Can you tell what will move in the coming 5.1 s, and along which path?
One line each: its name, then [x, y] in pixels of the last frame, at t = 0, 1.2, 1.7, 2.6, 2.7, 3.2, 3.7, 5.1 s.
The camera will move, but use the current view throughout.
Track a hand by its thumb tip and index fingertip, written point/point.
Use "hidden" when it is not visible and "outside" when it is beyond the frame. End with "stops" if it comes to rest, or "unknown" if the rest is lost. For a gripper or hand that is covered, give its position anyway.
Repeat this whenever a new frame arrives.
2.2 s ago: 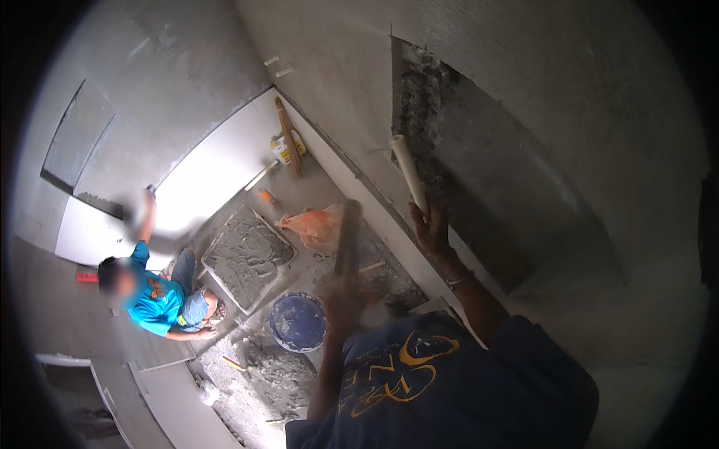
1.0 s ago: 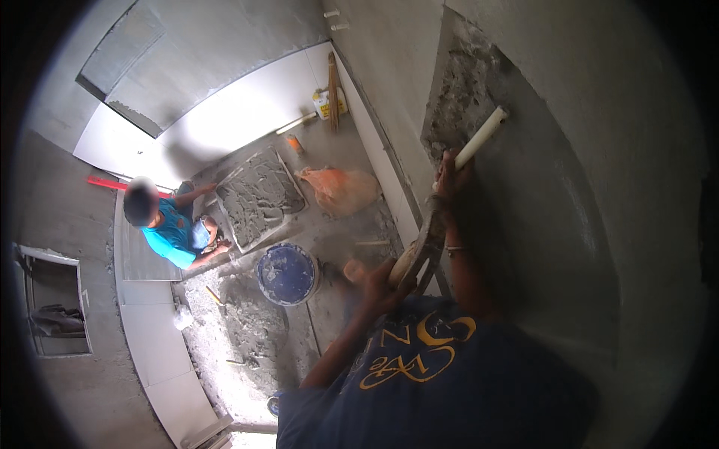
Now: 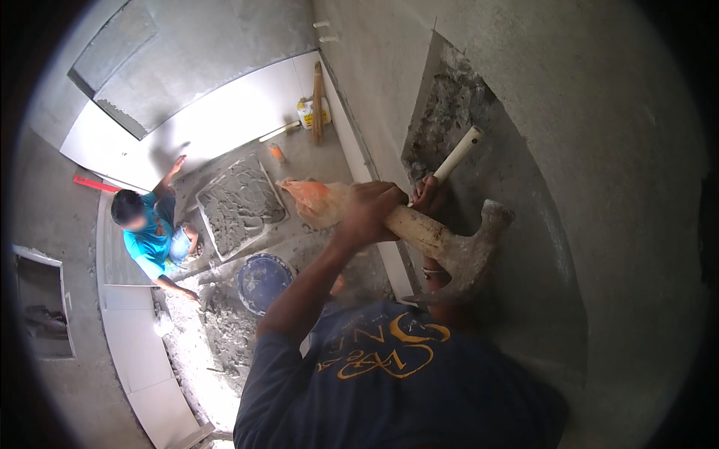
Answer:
claw hammer with wooden handle: [433, 238] [441, 218] [423, 174] [444, 201] [429, 184] [434, 264] [423, 257] [419, 194]
white PVC pipe with nail: [448, 165] [440, 154] [446, 153] [444, 166] [441, 158] [447, 188] [445, 182] [447, 162]
left hand: [401, 219]/[398, 201] [404, 209]/[403, 194] [398, 192]/[392, 182] [410, 211]/[404, 197] [405, 208]/[398, 197] [399, 260]/[397, 246] [387, 244]/[387, 227] [404, 203]/[397, 192]
right hand: [425, 187]/[427, 184] [410, 170]/[410, 168] [415, 179]/[413, 175] [412, 187]/[414, 188] [413, 190]/[415, 192] [424, 216]/[424, 219] [411, 207]/[415, 208] [428, 188]/[431, 183]

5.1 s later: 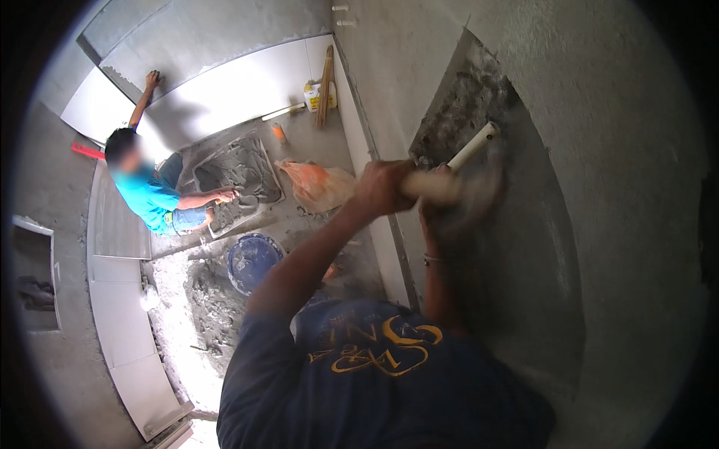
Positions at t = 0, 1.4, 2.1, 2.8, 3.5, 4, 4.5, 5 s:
claw hammer with wooden handle: [433, 186] [441, 176] [456, 206] [455, 194] [439, 152] [292, 238] [317, 230] [348, 191]
white PVC pipe with nail: [461, 158] [468, 156] [465, 161] [466, 153] [466, 130] [404, 200] [442, 179] [462, 155]
left hand: [417, 194]/[410, 182] [419, 189]/[414, 178] [425, 194]/[421, 184] [427, 185]/[423, 175] [411, 167]/[404, 157] [309, 257]/[303, 258] [321, 254]/[317, 249] [348, 217]/[340, 198]
right hand: [439, 182]/[442, 177] [448, 175]/[442, 173] [451, 175]/[444, 176] [455, 168]/[447, 172] [460, 145]/[444, 151] [392, 206]/[385, 207] [434, 183]/[429, 182] [456, 170]/[462, 166]

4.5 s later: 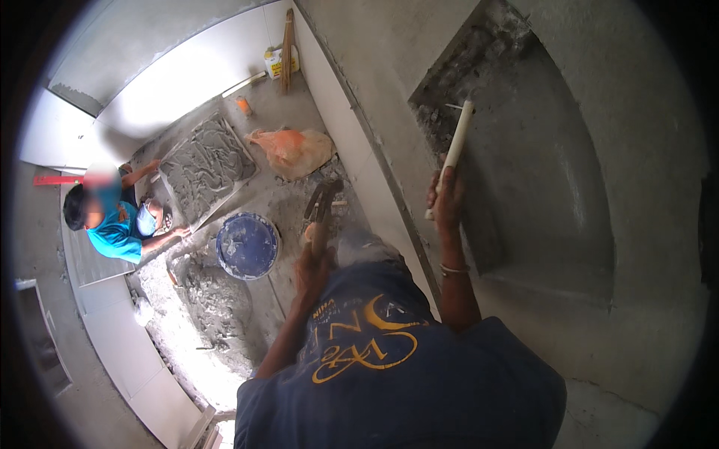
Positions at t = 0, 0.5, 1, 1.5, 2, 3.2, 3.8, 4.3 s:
claw hammer with wooden handle: [320, 224] [352, 180] [406, 151] [443, 159] [417, 220] [442, 165] [476, 189] [494, 217]
white PVC pipe with nail: [452, 161] [471, 134] [462, 156] [474, 193] [470, 232] [475, 192] [476, 188] [476, 214]
left hand: [331, 251]/[322, 244] [358, 212]/[342, 188] [405, 189]/[388, 147] [419, 201]/[425, 156] [391, 261]/[393, 216] [421, 206]/[431, 160] [456, 216]/[469, 177] [457, 234]/[471, 205]
right hand: [446, 167]/[436, 162] [467, 152]/[470, 144] [458, 170]/[465, 161] [470, 206]/[480, 191] [462, 252]/[475, 230] [471, 208]/[471, 202] [470, 203]/[467, 199] [471, 212]/[468, 208]

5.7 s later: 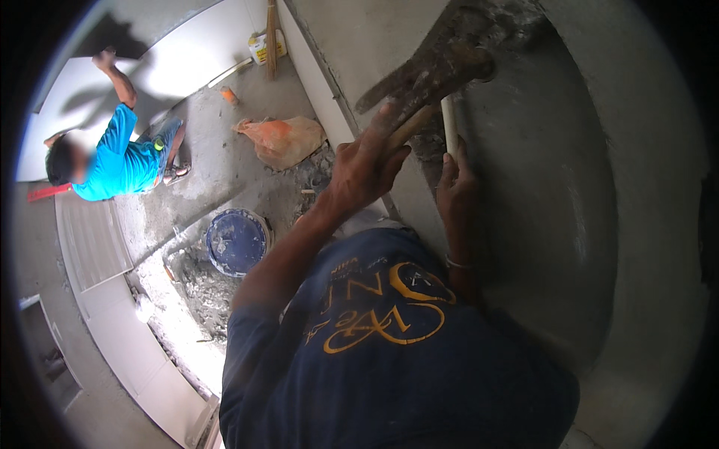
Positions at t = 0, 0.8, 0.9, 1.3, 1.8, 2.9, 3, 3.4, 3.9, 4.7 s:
claw hammer with wooden handle: [413, 118] [393, 115] [380, 129] [351, 148] [380, 152] [340, 207] [334, 200] [329, 195] [344, 196] [355, 166]
white PVC pipe with nail: [452, 140] [454, 143] [456, 146] [466, 154] [460, 167] [460, 192] [457, 187] [445, 172] [456, 157] [483, 147]
left hand: [402, 150]/[386, 99] [381, 157]/[371, 112] [377, 170]/[361, 127] [357, 186]/[331, 151] [376, 198]/[350, 147] [348, 245]/[337, 231] [345, 238]/[335, 231] [342, 235]/[341, 224] [354, 229]/[352, 225] [380, 202]/[367, 168]
right hand: [447, 155]/[457, 140] [450, 154]/[449, 151] [455, 154]/[451, 156] [464, 161]/[455, 157] [455, 179]/[467, 163] [454, 206]/[461, 194] [448, 207]/[443, 199] [438, 196]/[441, 187] [455, 181]/[459, 157] [473, 171]/[490, 149]

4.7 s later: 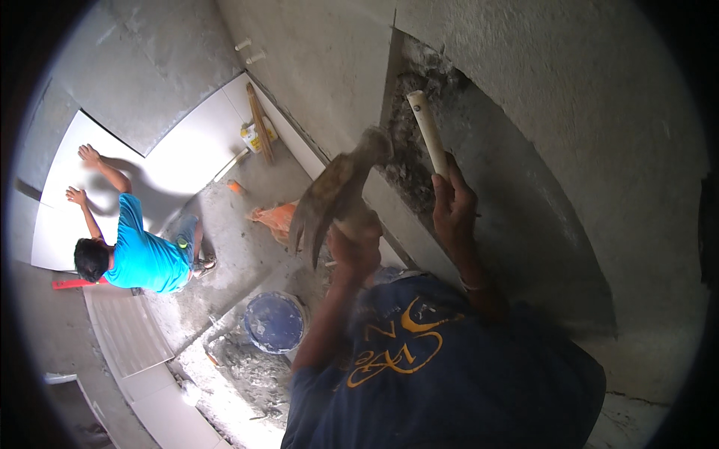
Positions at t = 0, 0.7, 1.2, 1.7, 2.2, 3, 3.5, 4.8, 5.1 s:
claw hammer with wooden handle: [348, 202] [362, 170] [323, 203] [361, 110] [341, 102] [327, 81] [341, 76] [338, 192] [359, 209]
white PVC pipe with nail: [436, 155] [436, 149] [433, 146] [422, 104] [406, 88] [404, 72] [407, 90] [427, 127] [436, 122]
left hand: [373, 222]/[359, 202] [375, 189]/[367, 182] [365, 195]/[354, 185] [366, 148]/[351, 151] [351, 121]/[333, 115] [336, 97]/[325, 99] [351, 98]/[334, 103] [357, 216]/[357, 210] [358, 220]/[342, 197]
right hand: [436, 176]/[443, 154] [437, 172]/[441, 153] [434, 173]/[439, 154] [421, 133]/[429, 114] [405, 106]/[412, 91] [402, 85]/[409, 75] [408, 108]/[403, 99] [424, 142]/[422, 129] [430, 135]/[425, 126]

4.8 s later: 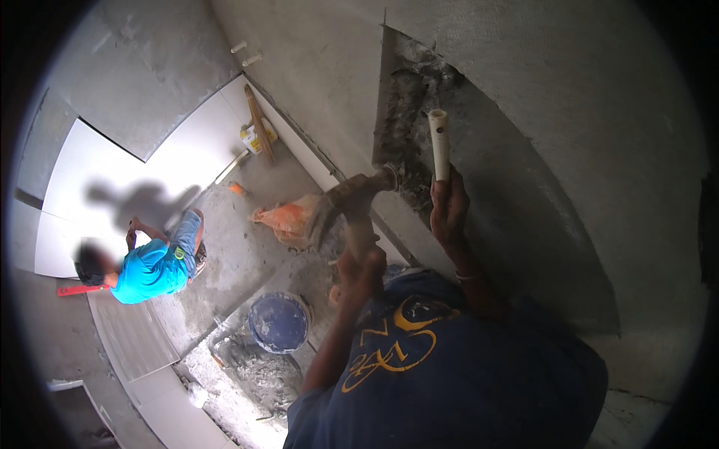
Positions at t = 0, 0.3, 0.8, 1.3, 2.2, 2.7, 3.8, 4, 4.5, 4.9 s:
claw hammer with wooden handle: [358, 227] [378, 244] [426, 186] [425, 188] [436, 249] [440, 243] [438, 226] [440, 233] [393, 168] [380, 161]
white PVC pipe with nail: [442, 165] [451, 163] [440, 144] [443, 140] [453, 155] [451, 157] [448, 154] [445, 148] [438, 128] [443, 144]
left hand: [376, 252]/[374, 242] [377, 254]/[362, 233] [397, 192]/[391, 168] [400, 196]/[399, 185] [426, 230]/[424, 222] [424, 221]/[427, 214] [422, 202]/[422, 197] [419, 199]/[420, 195] [379, 193]/[378, 176] [368, 187]/[356, 176]
right hand: [438, 180]/[436, 165] [445, 176]/[440, 164] [424, 171]/[426, 160] [425, 163]/[430, 156] [431, 175]/[435, 172] [429, 180]/[434, 170] [425, 174]/[429, 164] [421, 171]/[426, 160] [414, 163]/[426, 152] [421, 147]/[436, 132]

